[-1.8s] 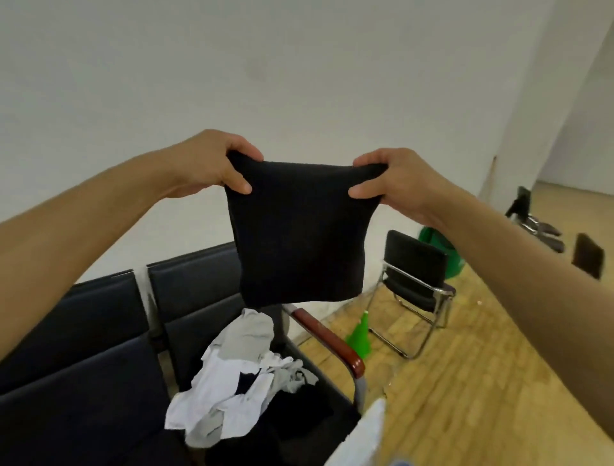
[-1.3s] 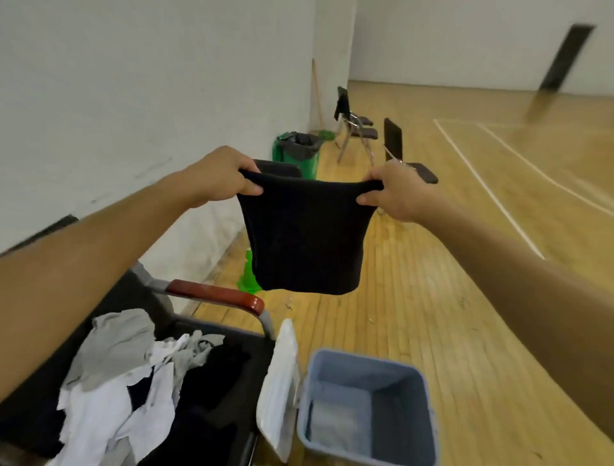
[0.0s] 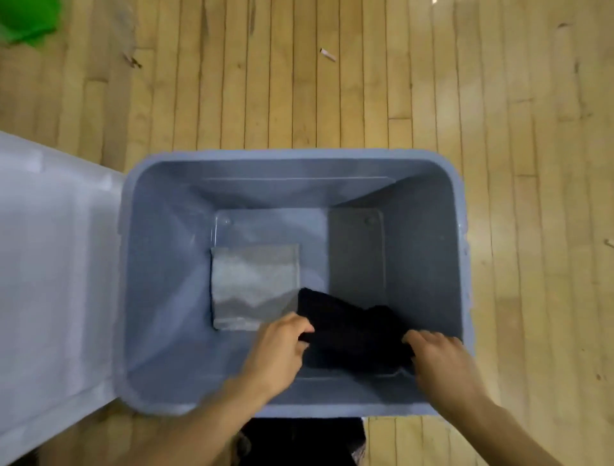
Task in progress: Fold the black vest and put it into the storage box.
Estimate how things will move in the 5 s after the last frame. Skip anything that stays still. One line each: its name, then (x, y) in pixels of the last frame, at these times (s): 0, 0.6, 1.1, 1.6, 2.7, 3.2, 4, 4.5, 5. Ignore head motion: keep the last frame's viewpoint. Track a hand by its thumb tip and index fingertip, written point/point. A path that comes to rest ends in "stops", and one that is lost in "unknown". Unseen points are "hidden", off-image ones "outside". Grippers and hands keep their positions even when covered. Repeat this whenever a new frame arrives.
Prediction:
black vest: (353, 336) (344, 293) (344, 275) (296, 293) hidden hidden hidden hidden hidden
left hand: (303, 341)/(313, 331) (307, 280)/(313, 275) (322, 298)/(324, 254) (250, 293)/(221, 209) outside unknown
right hand: (429, 418)/(414, 378) (384, 273)/(382, 261) (367, 313)/(352, 261) (280, 253)/(282, 163) outside outside unknown

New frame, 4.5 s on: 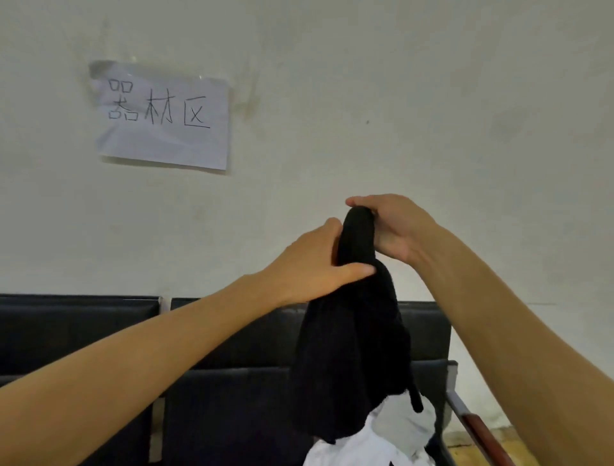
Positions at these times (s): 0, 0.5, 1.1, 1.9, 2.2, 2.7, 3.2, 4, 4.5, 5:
black vest: (350, 336) (308, 268) (233, 286) (210, 224) (209, 271) (271, 293) (251, 276) (287, 292) (238, 298) (299, 295)
left hand: (371, 259)/(348, 246) (301, 163)/(305, 163) (202, 133)/(207, 131) (204, 107)/(205, 121) (223, 128)/(218, 150) (207, 219)/(193, 212) (251, 248)/(255, 250) (235, 188)/(243, 195) (295, 168)/(291, 174) (254, 245)/(250, 254)
right hand: (344, 204)/(338, 206) (306, 214)/(311, 206) (269, 208)/(272, 215) (261, 214)/(265, 230) (216, 208)/(216, 221) (281, 229)/(264, 220) (284, 191)/(284, 184) (355, 241)/(355, 252) (252, 220)/(254, 206) (279, 210)/(275, 222)

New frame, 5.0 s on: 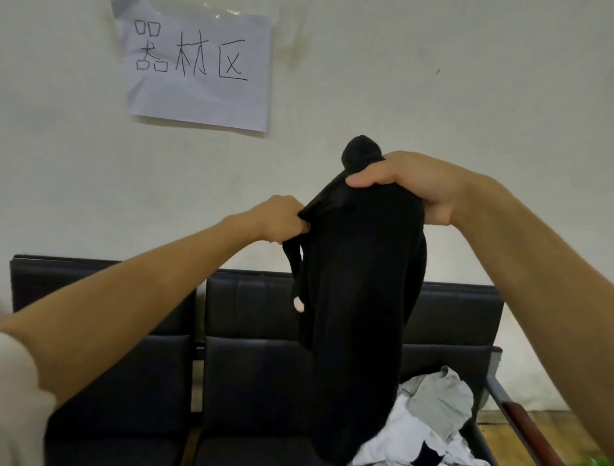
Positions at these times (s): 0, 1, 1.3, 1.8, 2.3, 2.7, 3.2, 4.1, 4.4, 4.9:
black vest: (360, 288) (330, 317) (318, 296) (344, 262) (362, 266) (331, 304) (305, 298) (298, 304) (312, 315) (313, 310)
left hand: (304, 224)/(298, 234) (376, 138)/(388, 130) (300, 191)/(299, 204) (330, 247)/(345, 259) (338, 308)/(325, 273) (261, 240)/(270, 239) (218, 206)/(223, 197) (188, 191)/(193, 184) (188, 195)/(195, 192) (165, 196)/(187, 187)
right hand: (348, 186)/(343, 201) (317, 275)/(310, 271) (361, 189)/(344, 191) (369, 157)/(354, 158) (391, 155)/(381, 155) (406, 258)/(407, 253) (423, 266)/(416, 262) (458, 243)/(449, 255) (461, 264)/(461, 266) (460, 242)/(448, 247)

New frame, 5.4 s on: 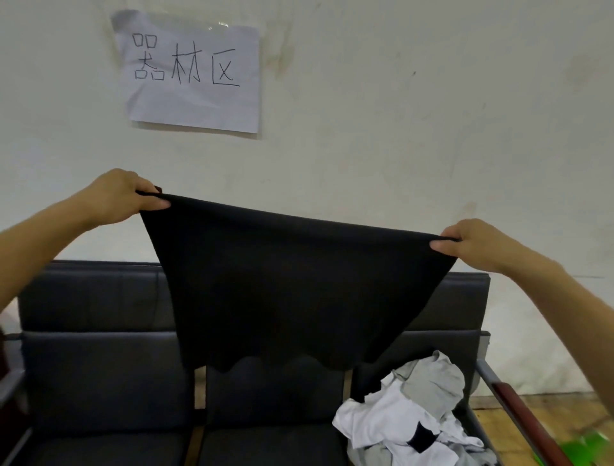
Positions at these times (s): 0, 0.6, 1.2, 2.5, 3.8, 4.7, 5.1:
black vest: (293, 283) (278, 361) (280, 379) outside outside outside outside
left hand: (169, 203)/(159, 210) (178, 292)/(182, 291) (210, 353)/(215, 348) (213, 448)/(214, 447) outside outside/(263, 456) (436, 419)/(439, 361)
right hand: (431, 243)/(436, 256) (379, 313)/(379, 316) (365, 368)/(363, 366) (342, 450)/(345, 453) outside outside/(315, 445) outside/(587, 391)

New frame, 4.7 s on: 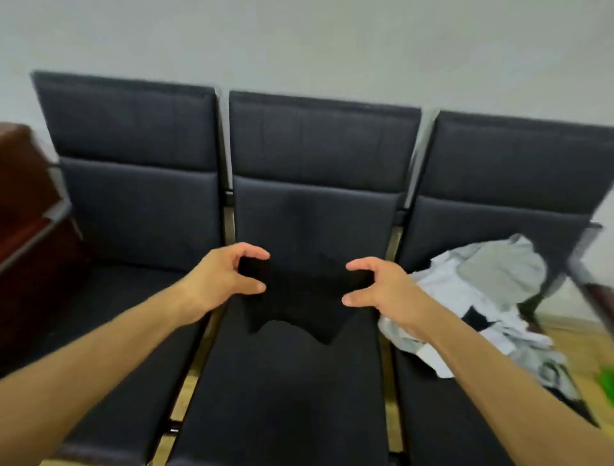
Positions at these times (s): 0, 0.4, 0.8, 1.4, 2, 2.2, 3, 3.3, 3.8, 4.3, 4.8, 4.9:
black vest: (302, 293) hidden hidden hidden hidden hidden outside outside outside outside outside outside

